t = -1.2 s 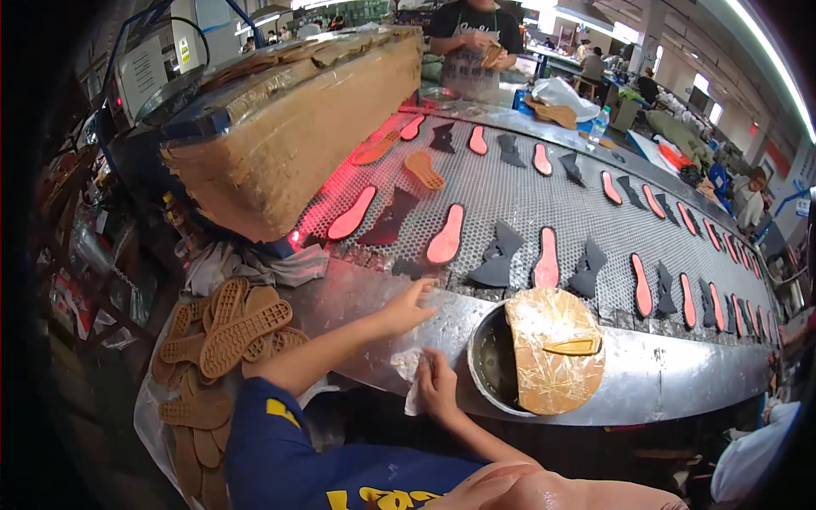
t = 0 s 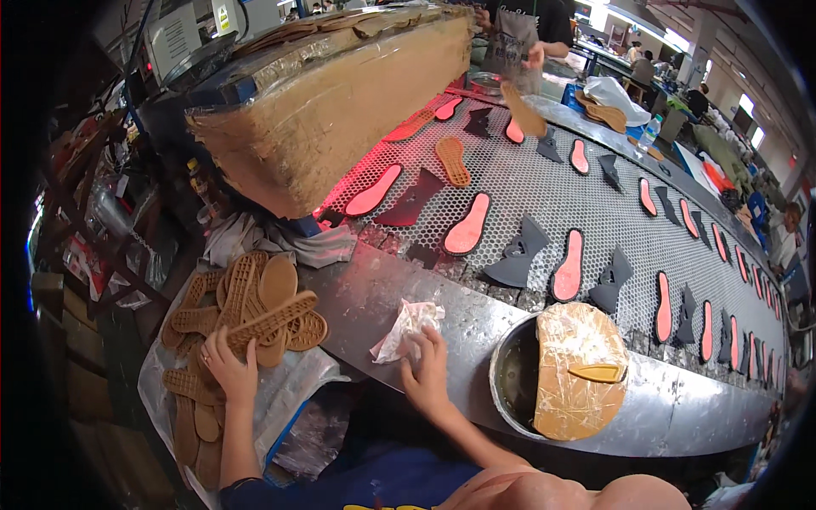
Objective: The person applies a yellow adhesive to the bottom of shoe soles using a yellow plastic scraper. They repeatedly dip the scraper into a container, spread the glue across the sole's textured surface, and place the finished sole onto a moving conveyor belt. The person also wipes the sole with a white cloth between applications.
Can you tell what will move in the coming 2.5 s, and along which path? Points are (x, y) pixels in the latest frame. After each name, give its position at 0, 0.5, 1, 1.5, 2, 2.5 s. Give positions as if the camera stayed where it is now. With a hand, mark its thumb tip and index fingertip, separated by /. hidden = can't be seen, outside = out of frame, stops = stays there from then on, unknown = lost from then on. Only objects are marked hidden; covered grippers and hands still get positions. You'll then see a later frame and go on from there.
tan rubber shoe sole: (265, 324) (247, 322) (248, 316) (233, 305) (357, 321) (416, 295)
crumpled white cloth: (408, 329) (407, 338) (407, 342) (364, 301) stops
left hand: (244, 342)/(220, 328) (267, 371)/(251, 362) (269, 367)/(253, 357) (218, 341)/(212, 337) (321, 319)/(306, 297) (408, 325)/(408, 317)
right hand: (405, 361)/(411, 336) (411, 364)/(406, 346) (411, 361)/(410, 347) (403, 425)/(394, 403) (493, 469)/(500, 466) (495, 487)/(498, 487)

